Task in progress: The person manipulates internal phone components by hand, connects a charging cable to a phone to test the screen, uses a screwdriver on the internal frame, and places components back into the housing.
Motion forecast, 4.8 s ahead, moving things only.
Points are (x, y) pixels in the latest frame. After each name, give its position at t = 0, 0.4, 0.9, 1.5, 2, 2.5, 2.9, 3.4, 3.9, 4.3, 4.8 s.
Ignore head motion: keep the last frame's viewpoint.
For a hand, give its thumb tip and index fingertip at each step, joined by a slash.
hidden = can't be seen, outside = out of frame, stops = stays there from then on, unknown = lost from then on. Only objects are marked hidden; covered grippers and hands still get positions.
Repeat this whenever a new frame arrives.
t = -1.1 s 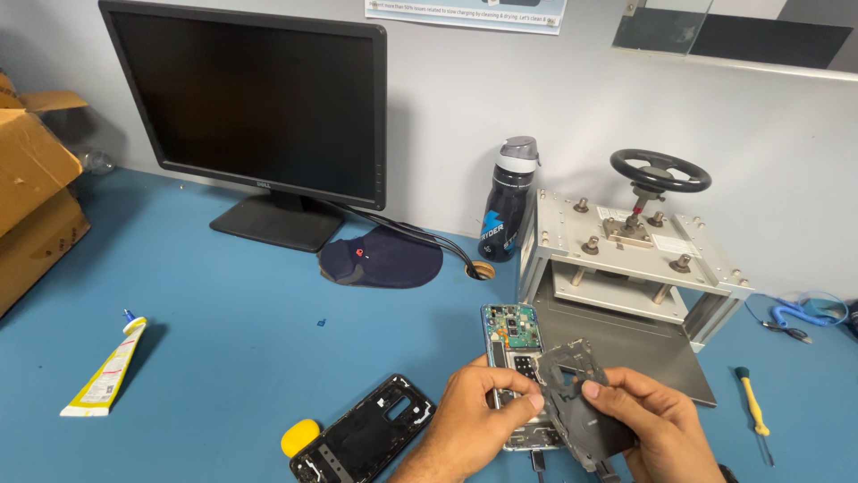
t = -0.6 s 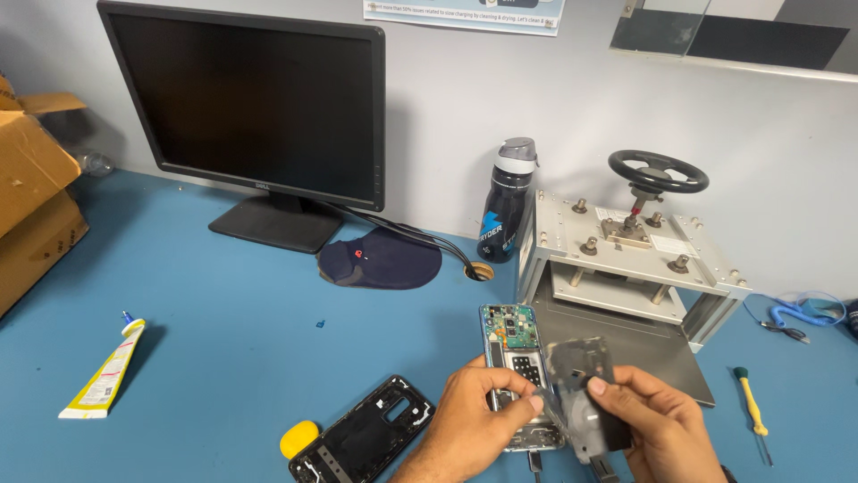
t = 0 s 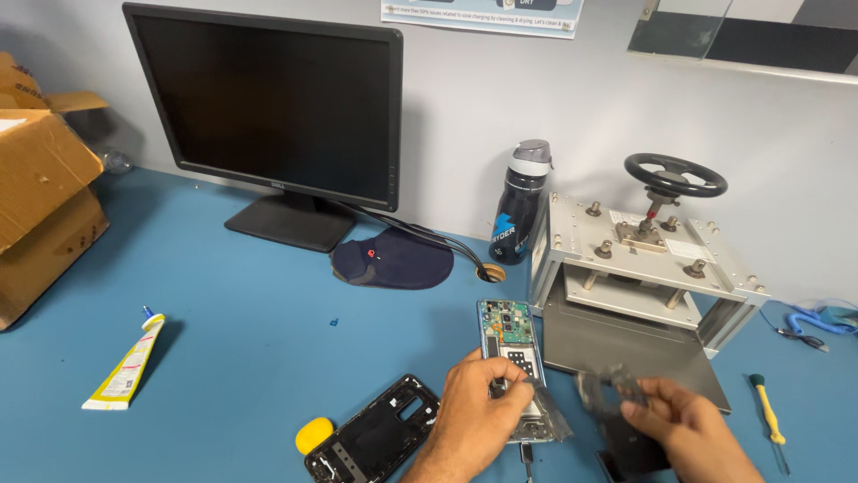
opened phone with exposed circuit board: (515, 368) (529, 378) (585, 415) (582, 421) (580, 420) (583, 420) (574, 413) (543, 379) (541, 410) (559, 423) (571, 432)
black inner cover with charging coil: (622, 419) hidden hidden hidden hidden hidden hidden (613, 438) (630, 428) (591, 407) (573, 419)
small black plastic strip: (547, 408) (550, 415) (571, 409) (564, 413) (560, 407) hidden hidden hidden hidden hidden hidden
black charging cable: (527, 460) (527, 460) hidden hidden hidden hidden hidden (576, 475) hidden hidden hidden
left hand: (525, 387)/(521, 391) (546, 411)/(539, 405) (552, 458)/(533, 348) (562, 455)/(554, 355) (561, 443)/(555, 356) (558, 447)/(549, 350) (558, 407)/(541, 347) (520, 364)/(508, 323) (519, 399)/(508, 353) (541, 425)/(532, 375) (548, 409)/(535, 374)
right hand: (626, 406)/(622, 390) (574, 431)/(572, 392) (587, 409)/(583, 373) (568, 416)/(561, 378) (564, 419)/(565, 382) (570, 426)/(558, 404) (588, 420)/(559, 389) (604, 432)/(637, 410) (640, 402)/(645, 407) (615, 388)/(608, 350) (589, 395)/(592, 361)

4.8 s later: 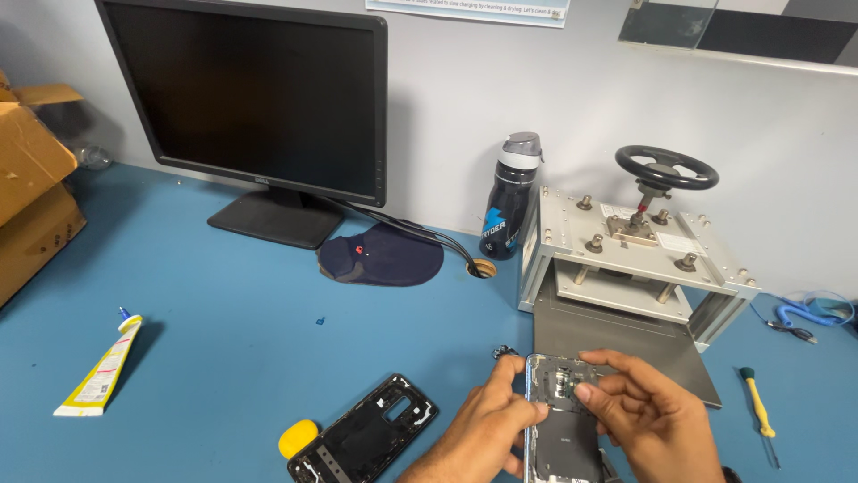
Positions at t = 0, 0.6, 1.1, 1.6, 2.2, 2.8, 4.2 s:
opened phone with exposed circuit board: (563, 429) (564, 432) (563, 435) (580, 442) (577, 452) (566, 449) (569, 444)
black inner cover with charging coil: (566, 416) (564, 418) (563, 422) (580, 432) (577, 446) (565, 432) (565, 423)
left hand: (540, 406)/(527, 370) (542, 393)/(531, 371) (535, 391)/(528, 381) (550, 391)/(551, 394) (558, 408)/(559, 423) (540, 380)/(547, 413) (525, 366)/(549, 388)
right hand: (582, 391)/(584, 357) (579, 399)/(584, 359) (597, 381)/(589, 367) (612, 389)/(602, 378) (586, 401)/(582, 399) (591, 387)/(567, 383) (584, 401)/(575, 361)

